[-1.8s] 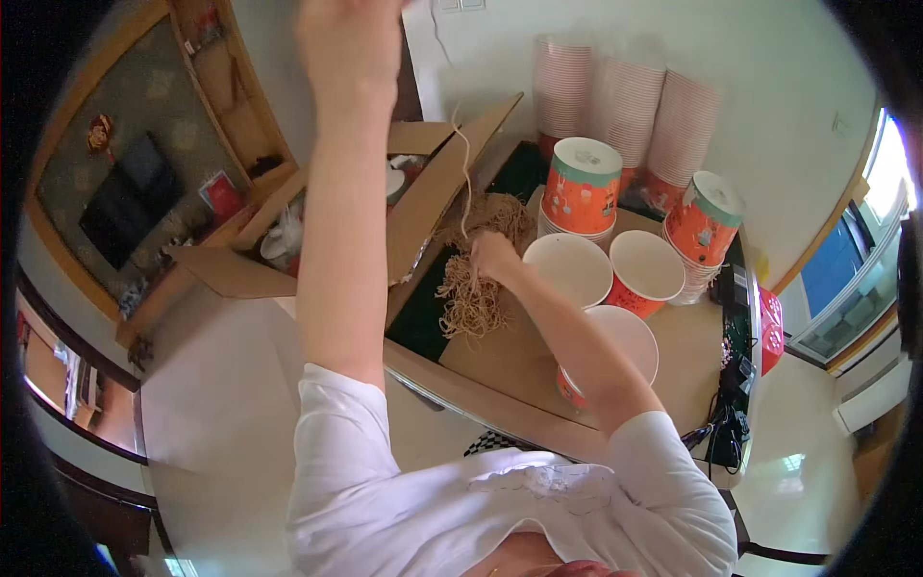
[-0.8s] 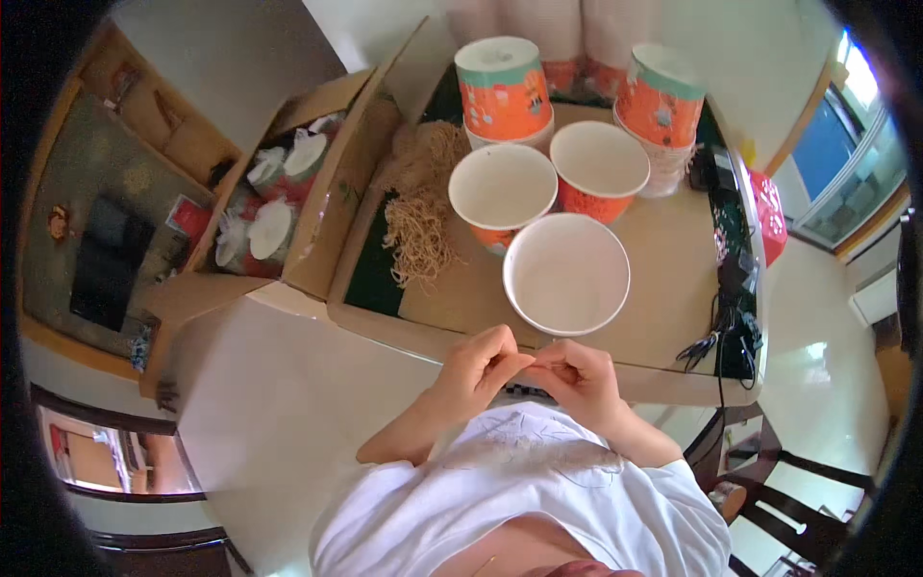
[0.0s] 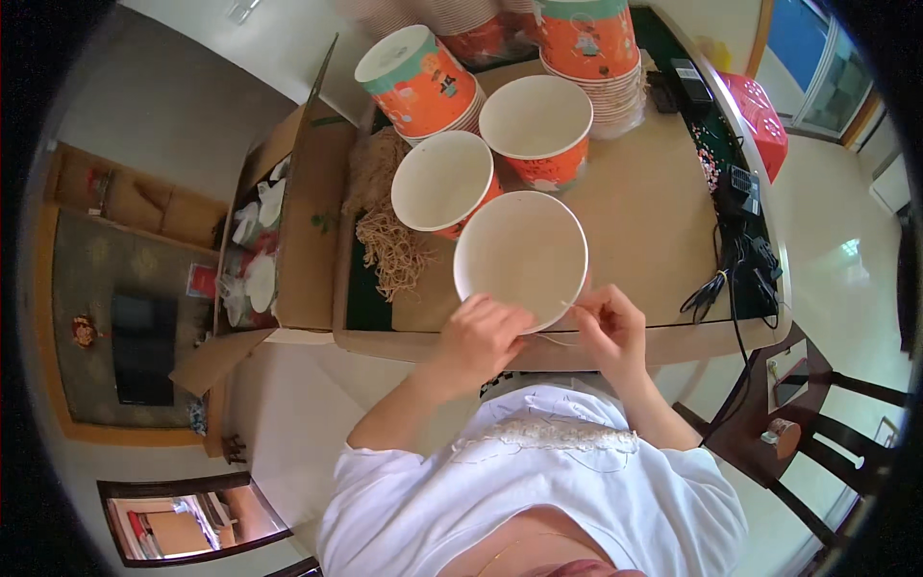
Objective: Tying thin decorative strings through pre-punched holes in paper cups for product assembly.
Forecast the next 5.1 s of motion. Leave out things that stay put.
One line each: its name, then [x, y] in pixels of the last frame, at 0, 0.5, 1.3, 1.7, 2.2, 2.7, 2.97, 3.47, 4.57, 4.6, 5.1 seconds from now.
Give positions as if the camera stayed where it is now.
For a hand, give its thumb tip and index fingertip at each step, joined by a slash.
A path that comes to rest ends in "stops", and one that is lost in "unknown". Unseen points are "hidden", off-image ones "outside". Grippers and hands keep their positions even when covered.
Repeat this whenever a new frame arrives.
orange paper cup with white interior: [521, 261] [494, 260] [505, 255] [508, 256] [512, 255] [474, 265] stops
thin beige string: [560, 332] [526, 325] [540, 327] [539, 328] [548, 331] [558, 308] [534, 295] [535, 275] [534, 284] [534, 285] [514, 300]
left hand: [520, 340]/[524, 325] [517, 317]/[524, 290] [524, 308]/[527, 288] [530, 310]/[534, 292] [544, 298]/[551, 285] [541, 257]/[546, 261] [527, 260]/[533, 264] [541, 280]/[538, 276] [544, 259]/[549, 269] stops
right hand: [578, 315]/[577, 314] [541, 302]/[544, 303] [544, 302]/[541, 309] [542, 305]/[540, 313] [558, 297]/[557, 306] [541, 351]/[530, 338] [565, 295]/[561, 281] [556, 247]/[555, 244] [563, 269]/[561, 262] [561, 270]/[560, 263] [555, 276]/[552, 267]

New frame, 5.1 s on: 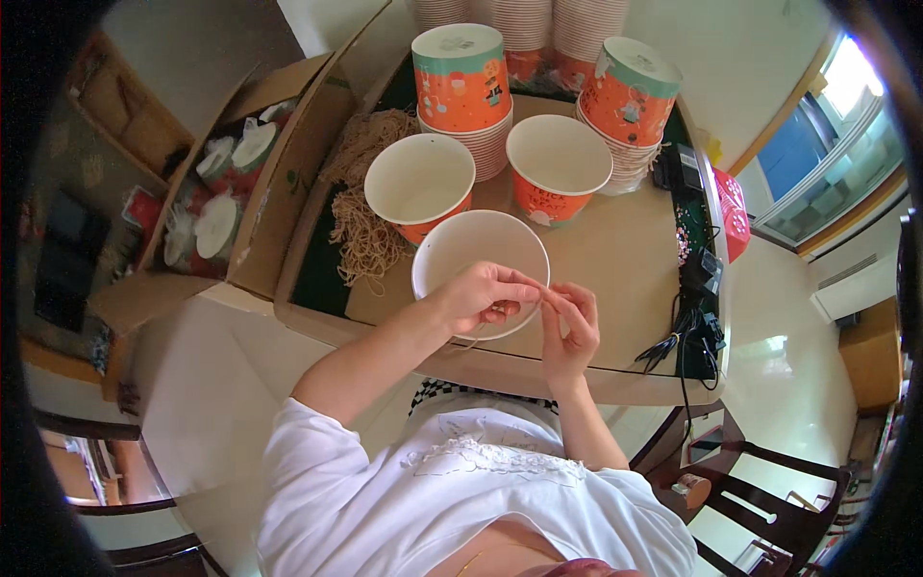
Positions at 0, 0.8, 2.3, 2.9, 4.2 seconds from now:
thin beige string: [498, 317] [492, 318] [509, 298] [515, 290] [512, 314]
left hand: [532, 289]/[536, 295] [522, 295]/[526, 296] [509, 301]/[510, 293] [509, 288]/[506, 285] [500, 308]/[497, 307]
right hand: [543, 304]/[544, 295] [535, 301]/[538, 301] [523, 305]/[527, 298] [523, 302]/[529, 300] [532, 328]/[534, 319]

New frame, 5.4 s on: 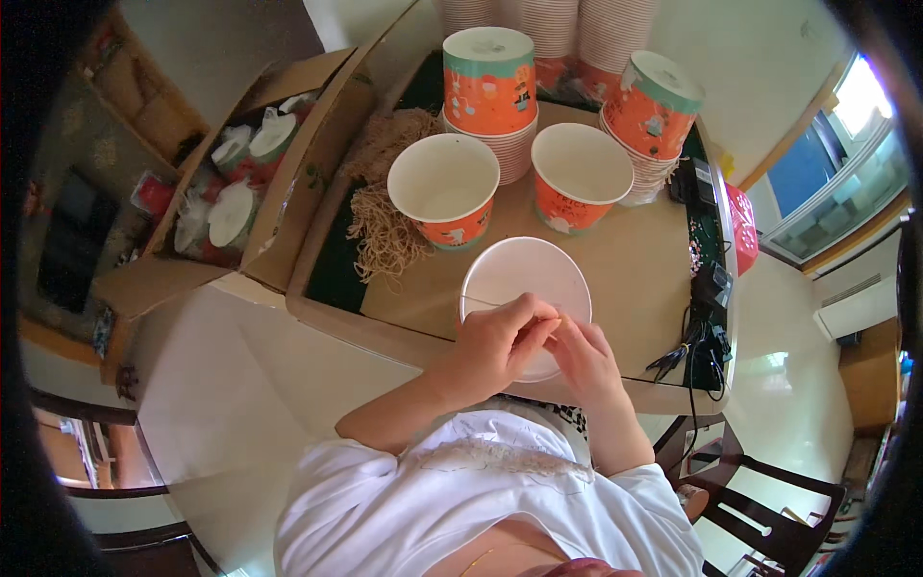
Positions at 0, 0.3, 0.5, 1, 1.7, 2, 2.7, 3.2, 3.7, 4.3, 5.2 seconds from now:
orange paper cup with white interior: [525, 303] [514, 300] [514, 300] [528, 297] [530, 304] [516, 300] [507, 301] [507, 301] [507, 301] [507, 301] [489, 281]
thin beige string: [490, 303] [486, 311] [472, 317] [522, 316] [565, 291] [566, 305] [566, 293] [567, 292] [566, 299] [478, 307] [490, 306]
left hand: [549, 329]/[548, 318] [537, 338]/[529, 324] [532, 331]/[525, 318] [549, 356]/[554, 343] [527, 354]/[538, 333] [502, 341]/[514, 308] [552, 305]/[538, 296] [562, 301]/[552, 301] [561, 303]/[554, 302] [570, 302]/[563, 304] [538, 339]/[547, 300]
right hand: [563, 317]/[531, 316] [599, 292]/[583, 300] [592, 301]/[586, 282] [564, 309]/[555, 293] [614, 281]/[597, 260] [668, 269]/[662, 242] [610, 294]/[595, 267] [581, 294]/[572, 266] [568, 310]/[569, 305] [576, 311]/[578, 305] [568, 296]/[570, 290]

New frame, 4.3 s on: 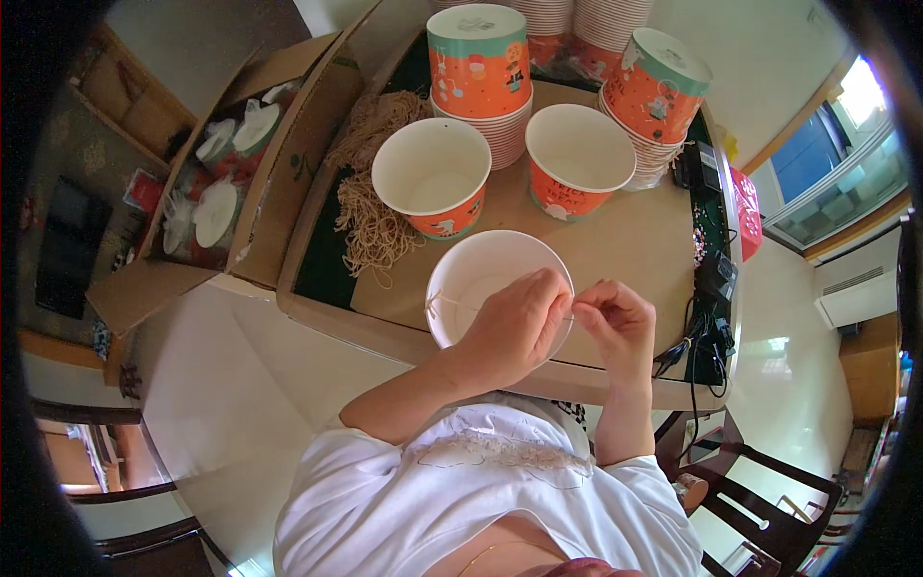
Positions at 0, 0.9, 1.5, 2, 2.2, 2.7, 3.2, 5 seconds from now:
orange paper cup with white interior: [499, 300] [482, 274] [466, 280] [467, 282] [465, 297] [467, 289] [467, 286] [467, 281]
thin beige string: [469, 307] [483, 302] [464, 294] [462, 287] [456, 308] [465, 292] [468, 289] [514, 287]
left hand: [567, 303]/[559, 304] [534, 336]/[543, 295] [502, 331]/[513, 295] [510, 334]/[514, 301] [512, 323]/[518, 302] [521, 311]/[523, 301] [526, 307]/[527, 299] [527, 304]/[531, 296]
right hand: [574, 309]/[576, 303] [565, 290]/[568, 284] [531, 316]/[538, 306] [529, 312]/[541, 305] [531, 313]/[541, 304] [544, 313]/[544, 305] [539, 308]/[539, 297] [542, 278]/[538, 279]

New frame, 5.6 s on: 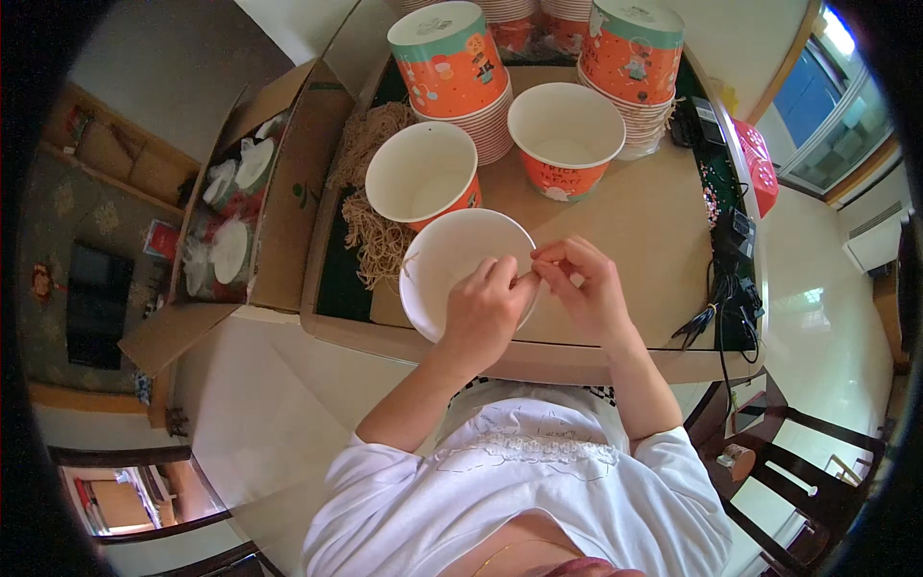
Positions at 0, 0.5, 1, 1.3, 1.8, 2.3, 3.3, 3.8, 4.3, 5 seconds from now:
thin beige string: [522, 270] [519, 256] [529, 251] [525, 255] [514, 248] [523, 261] [505, 267] [505, 272] [505, 275] [507, 265]
left hand: [523, 292]/[529, 281] [515, 285]/[511, 283] [533, 266]/[523, 267] [517, 252]/[521, 264] [510, 254]/[516, 260] [516, 266]/[520, 267] [497, 272]/[498, 271] [507, 282]/[512, 261] [509, 281]/[505, 273] [504, 272]/[504, 256]
right hand: [538, 266]/[539, 264] [529, 262]/[526, 254] [539, 252]/[539, 249] [536, 259]/[540, 253] [524, 272]/[523, 251] [533, 269]/[535, 265] [521, 272]/[521, 260] [521, 274]/[526, 260] [523, 279]/[530, 271] [521, 275]/[526, 269]

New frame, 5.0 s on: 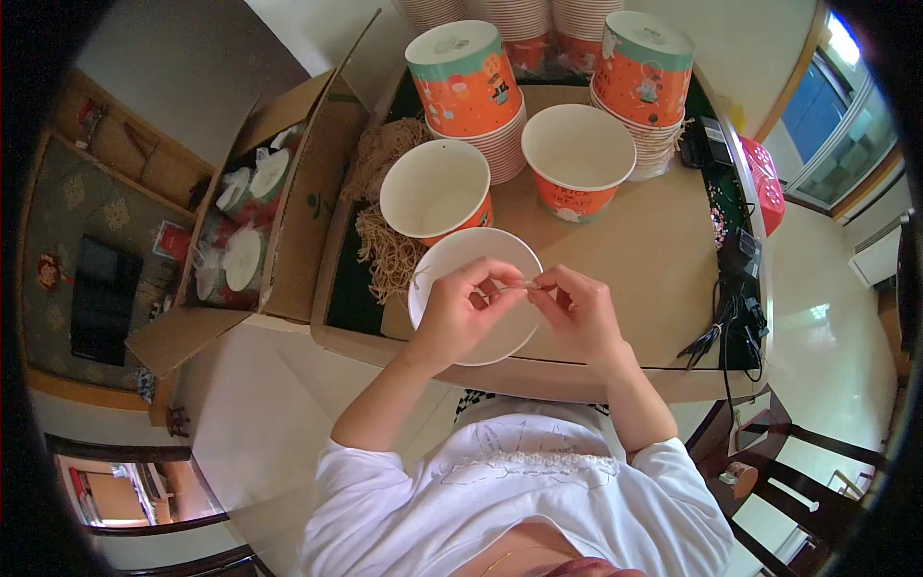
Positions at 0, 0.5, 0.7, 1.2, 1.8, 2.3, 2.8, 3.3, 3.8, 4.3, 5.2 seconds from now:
orange paper cup with white interior: [476, 294] [477, 296] [476, 297] [481, 295] [481, 288] [485, 277] [481, 282] [510, 275] [549, 319] [546, 339] [545, 400]
thin beige string: [518, 286] [521, 285] [520, 286] [518, 282] [525, 281] [523, 282] [523, 280] [542, 301] [549, 301] [556, 301] [543, 407]
left hand: [515, 292]/[516, 277] [512, 279]/[506, 277] [513, 280]/[507, 274] [502, 279]/[499, 275] [513, 289]/[510, 283] [508, 277]/[504, 275] [505, 269]/[510, 275] [523, 299]/[523, 292] [481, 286]/[480, 298] [498, 286]/[503, 297] [519, 334]/[527, 361]
right hand: [531, 295]/[536, 289] [529, 297]/[535, 293] [529, 298]/[534, 292] [535, 296]/[540, 290] [539, 293]/[542, 286] [542, 294]/[545, 284] [533, 306]/[537, 281] [559, 297]/[560, 287] [601, 304]/[609, 291] [613, 297]/[619, 298] [590, 352]/[582, 350]

